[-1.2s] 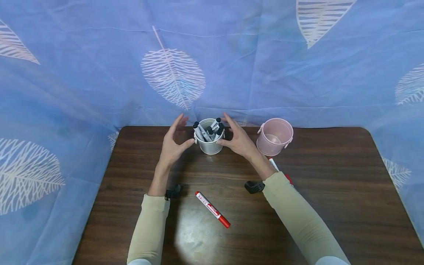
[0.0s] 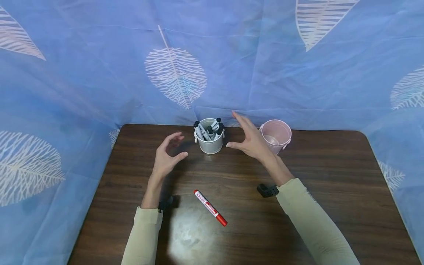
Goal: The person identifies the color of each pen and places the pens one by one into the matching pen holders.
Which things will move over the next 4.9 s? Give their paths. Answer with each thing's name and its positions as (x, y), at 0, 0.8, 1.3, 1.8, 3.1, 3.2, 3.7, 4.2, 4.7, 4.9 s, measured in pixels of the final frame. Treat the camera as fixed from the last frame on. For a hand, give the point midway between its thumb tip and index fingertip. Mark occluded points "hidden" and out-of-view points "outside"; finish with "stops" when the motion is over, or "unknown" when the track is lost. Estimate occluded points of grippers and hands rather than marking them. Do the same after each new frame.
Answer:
white marker with red cap: (210, 208) (210, 208) (210, 208) (210, 208) (210, 208) (210, 208) (210, 208) (212, 201) (214, 187) (217, 175)
left hand: (189, 143) (198, 163) (198, 165) (201, 177) (207, 191) (207, 192) (205, 196) (204, 195) (205, 181) (204, 172)
right hand: (234, 128) (252, 122) (264, 122) (273, 124) (287, 132) (287, 132) (285, 133) stops

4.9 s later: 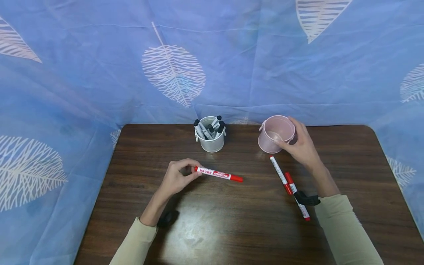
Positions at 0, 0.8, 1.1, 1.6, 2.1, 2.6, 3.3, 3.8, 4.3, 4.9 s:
white marker with red cap: (219, 174) (227, 156) (233, 151) (234, 144) (239, 138) (246, 135) (256, 130) (260, 128) stops
left hand: (206, 171) (213, 157) (219, 151) (223, 147) (229, 140) (235, 137) (246, 132) (251, 128) (254, 126) (255, 125)

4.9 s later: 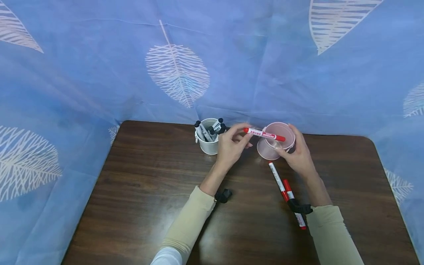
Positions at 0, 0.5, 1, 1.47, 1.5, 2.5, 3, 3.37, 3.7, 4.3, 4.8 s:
white marker with red cap: (264, 134) (265, 134) (268, 136) (274, 144) stops
left hand: (257, 131) (258, 131) (262, 132) (266, 135) (265, 135) (273, 164) (277, 170) (279, 171) (279, 173) (269, 175) (269, 177)

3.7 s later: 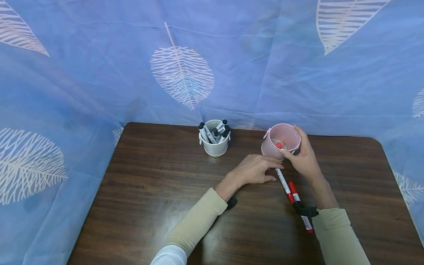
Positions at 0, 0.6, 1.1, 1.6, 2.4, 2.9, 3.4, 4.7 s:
white marker with red cap: (284, 184) (278, 187) (277, 186) (276, 185) (283, 181) (287, 175) (287, 159) (275, 136)
left hand: (284, 174) (274, 177) (274, 178) (272, 175) (275, 169) (277, 163) (276, 148) (268, 132)

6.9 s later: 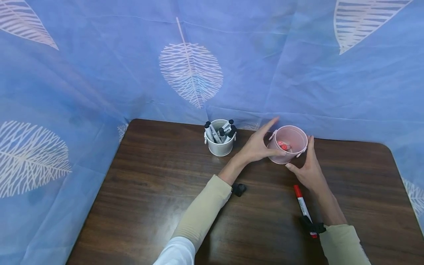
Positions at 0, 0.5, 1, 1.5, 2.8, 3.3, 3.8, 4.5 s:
white marker with red cap: (305, 211) (305, 211) (305, 211) (305, 211) (307, 212) (308, 200) (310, 199) (317, 182)
right hand: (304, 149) (305, 158) (307, 166) (306, 170) (298, 192) (298, 196) (301, 194) (308, 177)

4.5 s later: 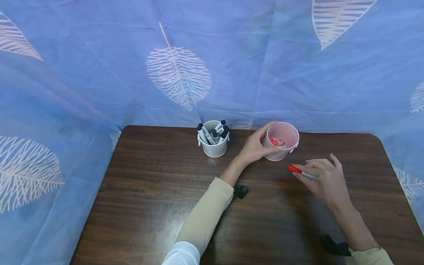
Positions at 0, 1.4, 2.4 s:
white marker with red cap: (309, 176) (307, 125) (297, 122)
right hand: (302, 171) (304, 114) (305, 111)

